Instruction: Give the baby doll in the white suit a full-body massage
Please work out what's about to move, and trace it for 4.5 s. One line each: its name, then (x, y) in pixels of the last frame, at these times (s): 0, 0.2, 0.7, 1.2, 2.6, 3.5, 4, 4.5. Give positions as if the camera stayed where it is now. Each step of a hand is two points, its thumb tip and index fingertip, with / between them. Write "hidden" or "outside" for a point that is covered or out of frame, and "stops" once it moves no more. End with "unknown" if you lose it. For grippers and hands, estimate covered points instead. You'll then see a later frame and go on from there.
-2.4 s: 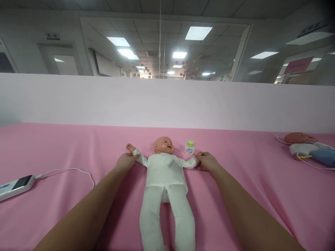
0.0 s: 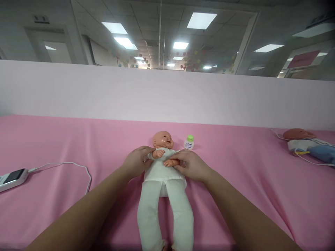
left hand: (152, 159)/(157, 151) (151, 158)/(156, 151) (138, 148)/(134, 147) (140, 148)/(137, 146) (138, 148)/(136, 146) (155, 159)/(158, 152) (140, 145)/(138, 149) (145, 148)/(144, 149)
right hand: (176, 165)/(167, 164) (177, 159)/(172, 153) (197, 147)/(203, 142) (197, 142)/(203, 137) (197, 147)/(201, 145) (176, 161)/(174, 155) unknown

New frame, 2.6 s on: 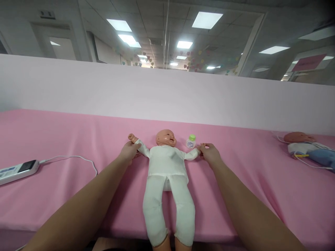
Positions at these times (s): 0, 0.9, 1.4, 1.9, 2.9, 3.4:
left hand: (141, 145)/(140, 143) (159, 155)/(161, 148) (144, 141)/(141, 145) (149, 145)/(148, 145) (144, 142)/(141, 147) (140, 141)/(137, 146)
right hand: (198, 146)/(203, 144) (179, 157)/(177, 152) unknown

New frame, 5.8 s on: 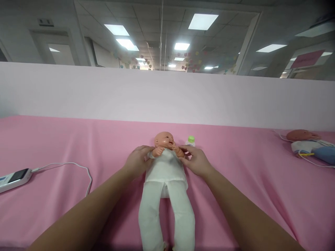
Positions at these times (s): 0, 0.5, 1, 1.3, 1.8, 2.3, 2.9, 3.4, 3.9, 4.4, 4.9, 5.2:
baby doll in white suit: (165, 174) (165, 173) (165, 173) (165, 173) (165, 174) (163, 173) (163, 173) (163, 173) (168, 172) (172, 171) stops
left hand: (152, 158)/(157, 150) (148, 156)/(151, 152) (138, 149)/(134, 146) (145, 151)/(143, 146) (148, 158)/(150, 151) (127, 149)/(119, 146) (141, 186)/(131, 162) unknown
right hand: (180, 157)/(176, 148) (183, 154)/(181, 144) (196, 150)/(200, 147) (189, 150)/(192, 139) (180, 160)/(175, 153) (193, 150)/(194, 150) (193, 148)/(194, 150) (191, 149)/(192, 148) (186, 152)/(186, 147) (174, 161)/(171, 156) (174, 163)/(170, 163) (178, 159)/(176, 155)

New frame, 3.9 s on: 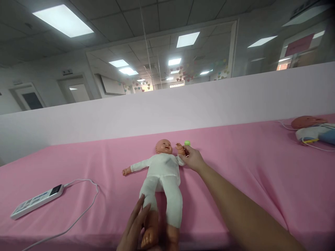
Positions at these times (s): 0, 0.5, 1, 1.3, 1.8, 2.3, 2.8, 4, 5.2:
left hand: (155, 238)/(149, 206) (155, 194)/(156, 173) (158, 169)/(157, 158) (155, 186)/(154, 171) unknown
right hand: (181, 155)/(180, 151) (169, 163)/(167, 160) (169, 165)/(166, 166) (173, 162)/(172, 159) (187, 150)/(188, 153) (180, 152)/(182, 146) (169, 168)/(163, 162) (189, 150)/(192, 148) (172, 162)/(171, 154)

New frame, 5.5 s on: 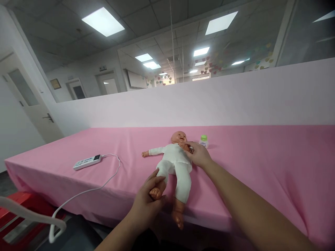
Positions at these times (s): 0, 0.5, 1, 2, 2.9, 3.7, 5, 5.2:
left hand: (164, 196)/(165, 178) (164, 189)/(165, 172) (173, 165)/(173, 153) unknown
right hand: (185, 151)/(183, 144) (181, 154)/(179, 151) (182, 155)/(179, 150) (204, 142)/(209, 140) (185, 148)/(184, 146) unknown

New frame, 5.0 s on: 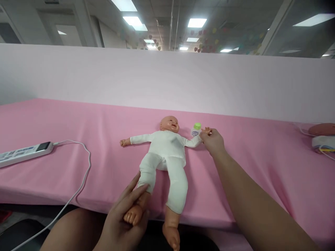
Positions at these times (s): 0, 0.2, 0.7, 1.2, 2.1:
left hand: (147, 209)/(148, 185) (145, 213)/(144, 187) (160, 177)/(160, 154) (158, 189)/(163, 166) (155, 183)/(158, 160)
right hand: (201, 134)/(205, 131) (203, 139)/(207, 138) (179, 141)/(179, 133) (190, 133)/(192, 127) (185, 136)/(186, 129)

